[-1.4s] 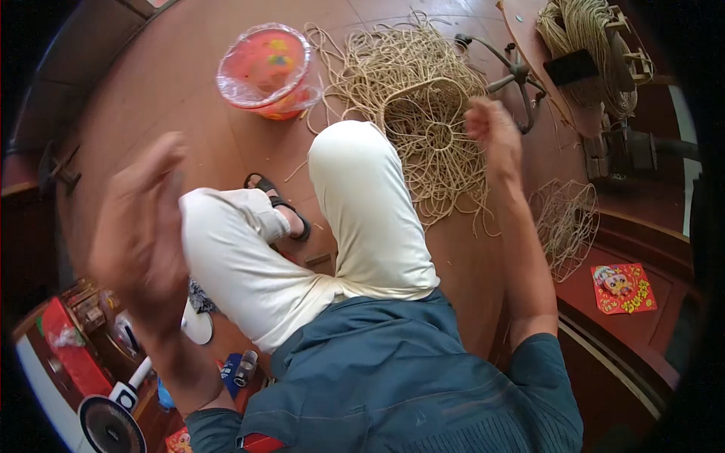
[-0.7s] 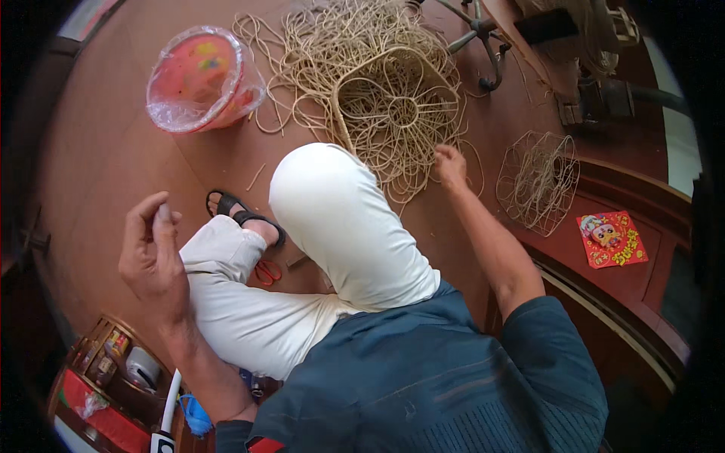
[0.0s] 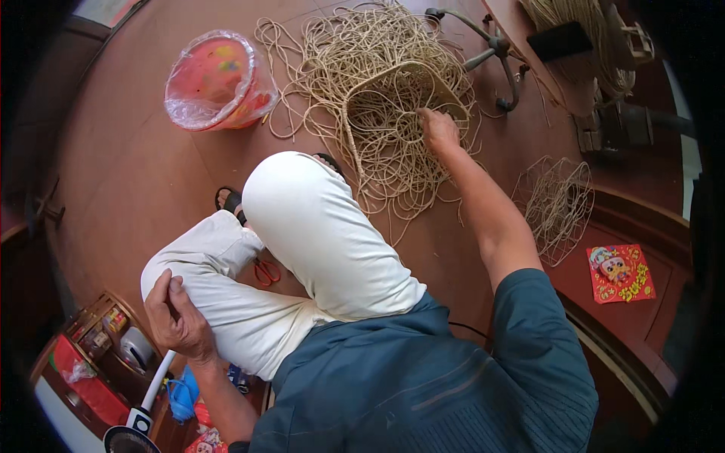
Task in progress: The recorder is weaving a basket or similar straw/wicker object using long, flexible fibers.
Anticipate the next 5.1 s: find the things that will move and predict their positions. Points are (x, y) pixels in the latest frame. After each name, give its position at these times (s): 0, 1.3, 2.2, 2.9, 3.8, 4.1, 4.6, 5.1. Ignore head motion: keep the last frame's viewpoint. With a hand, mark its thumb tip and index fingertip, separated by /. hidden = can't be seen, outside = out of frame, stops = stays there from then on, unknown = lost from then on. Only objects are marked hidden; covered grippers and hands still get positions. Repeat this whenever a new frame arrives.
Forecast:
partly woven wire-frame basket: (403, 113) (96, 135) (190, 245) (241, 210) (177, 177) (227, 203) (227, 191) (230, 197)
left hand: (171, 283)/(165, 271) (178, 231)/(129, 141) (181, 262)/(202, 239) (105, 402)/(133, 375) (169, 240)/(165, 257) (223, 249)/(219, 261) (217, 206)/(207, 184) (240, 236)/(246, 234)
right hand: (425, 119)/(420, 107) (218, 89)/(141, 63) (193, 245)/(163, 244) (224, 185)/(231, 169) (172, 200)/(175, 190) (233, 208)/(230, 200) (236, 188)/(234, 175) (335, 162)/(331, 141)

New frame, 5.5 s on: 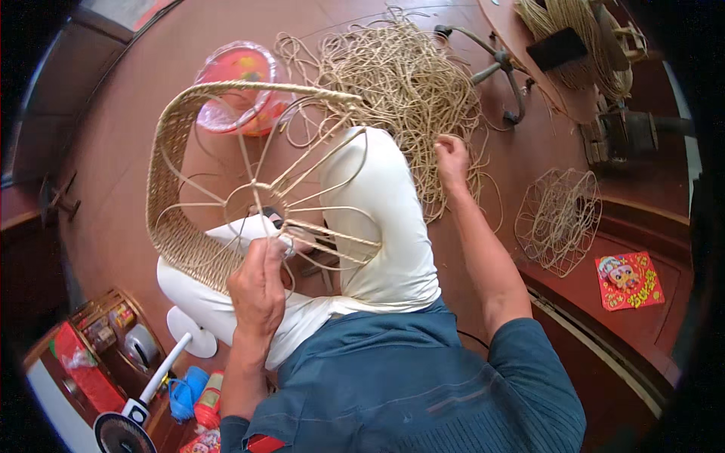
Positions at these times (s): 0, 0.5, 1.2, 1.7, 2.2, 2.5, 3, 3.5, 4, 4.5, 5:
long straw cord strand: hidden hidden hidden hidden (405, 139) (451, 111) (360, 267) (302, 209) (276, 246) (247, 194) (274, 181)
left hand: (275, 246)/(283, 247) (286, 275)/(292, 280) (295, 288)/(298, 292) (292, 286)/(296, 289) (296, 288)/(296, 292) (275, 281)/(277, 251) (224, 257)/(266, 272) (85, 292)/(86, 285) (180, 264)/(169, 203) (103, 293)/(114, 285) (80, 307)/(88, 300)
right hand: (433, 140)/(436, 135) (419, 156)/(420, 143) (392, 153)/(401, 140) (396, 159)/(397, 146) (403, 145)/(406, 136) (455, 124)/(454, 117) (398, 244)/(393, 223) (513, 116)/(507, 126) (367, 223)/(386, 199) (443, 112)/(437, 124) (512, 87)/(509, 114)

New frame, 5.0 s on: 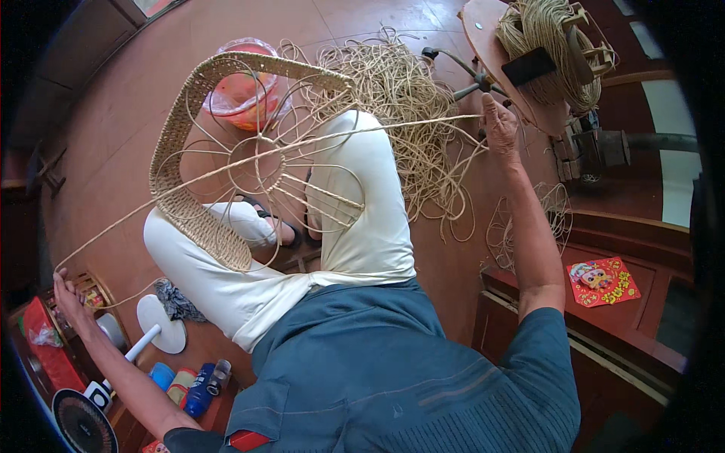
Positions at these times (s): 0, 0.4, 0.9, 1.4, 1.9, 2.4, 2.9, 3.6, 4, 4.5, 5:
long straw cord strand: (272, 152) (281, 164) (284, 234) (215, 242) (210, 270) (252, 201) (259, 149) (280, 156) (281, 159) (273, 131) (233, 131)
left hand: (54, 272)/(62, 267) (54, 287)/(60, 282) (289, 248)/(297, 231) (145, 263)/(139, 252) (116, 270)/(113, 236) (240, 221)/(247, 216) (214, 171)/(219, 145) (252, 148)/(253, 134) (255, 144)/(255, 135) (255, 148)/(255, 136) (258, 143)/(257, 130)
right hand: (484, 93)/(481, 118) (489, 96)/(486, 120) (278, 205)/(284, 199) (298, 227)/(313, 224) (267, 254)/(275, 245) (288, 170)/(283, 162) (281, 163)/(281, 158) (287, 159)/(285, 152) (286, 163)/(280, 154) (258, 115)/(256, 108) (258, 113)/(258, 108)

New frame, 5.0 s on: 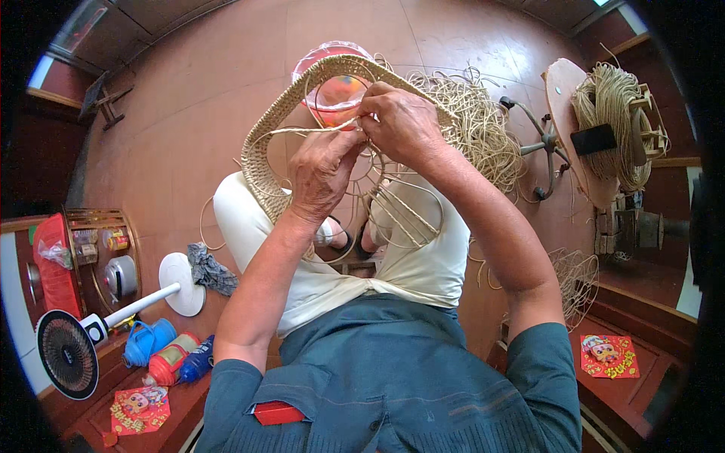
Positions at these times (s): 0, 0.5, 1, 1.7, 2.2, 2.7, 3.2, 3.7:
long straw cord strand: (338, 128) (365, 136) (366, 141) (313, 166) (318, 153) (346, 141) (308, 163) (309, 167)
left hand: (360, 147)/(363, 135) (362, 145)/(359, 136) (357, 143)/(356, 134) (372, 167)/(370, 155) (365, 175)/(365, 173) (318, 122)/(351, 133) (357, 168)/(355, 146) (368, 163)/(372, 184)
right hand: (365, 119)/(364, 114) (380, 139)/(370, 122) (372, 139)/(373, 135) (367, 143)/(367, 137) (369, 145)/(369, 138) (365, 144)/(371, 133) (371, 146)/(367, 137) (373, 145)/(367, 137)

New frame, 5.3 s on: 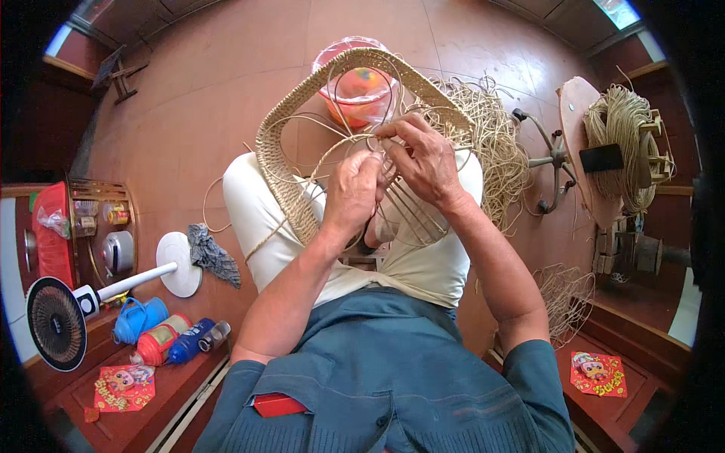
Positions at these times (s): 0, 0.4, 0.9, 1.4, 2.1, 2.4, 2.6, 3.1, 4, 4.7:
long straw cord strand: (324, 156) (326, 155) (326, 156) (322, 148) (325, 142) (330, 131) (333, 136) (305, 163) (309, 161) (308, 157)
left hand: (380, 157)/(382, 178) (375, 171)/(373, 200) (379, 178)/(374, 206) (377, 180)/(373, 206) (328, 164)/(320, 180) (309, 135)/(297, 145) (316, 137)/(310, 134) (368, 168)/(370, 141) (383, 227)/(375, 226) (373, 205)/(370, 220)
right hand: (390, 142)/(383, 131) (391, 144)/(383, 130) (391, 146)/(372, 133) (391, 144)/(371, 135) (375, 141)/(377, 132) (379, 140)/(379, 132) stops

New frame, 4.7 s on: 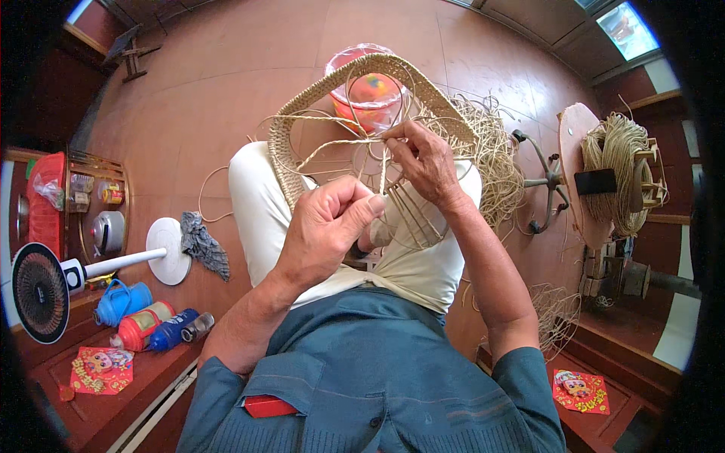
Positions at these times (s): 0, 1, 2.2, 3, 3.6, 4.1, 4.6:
long straw cord strand: (317, 152) (275, 115) (322, 128) (311, 129) (286, 212) (276, 224) (321, 191)
left hand: (381, 200)/(376, 215) (393, 93)/(398, 113) (367, 155)/(361, 149) (369, 161)/(351, 142) (209, 303)/(203, 304) (187, 346)/(176, 339) (331, 236)/(328, 222)
right hand: (391, 144)/(391, 135) (389, 142)/(392, 137) (384, 134)/(391, 136) stops

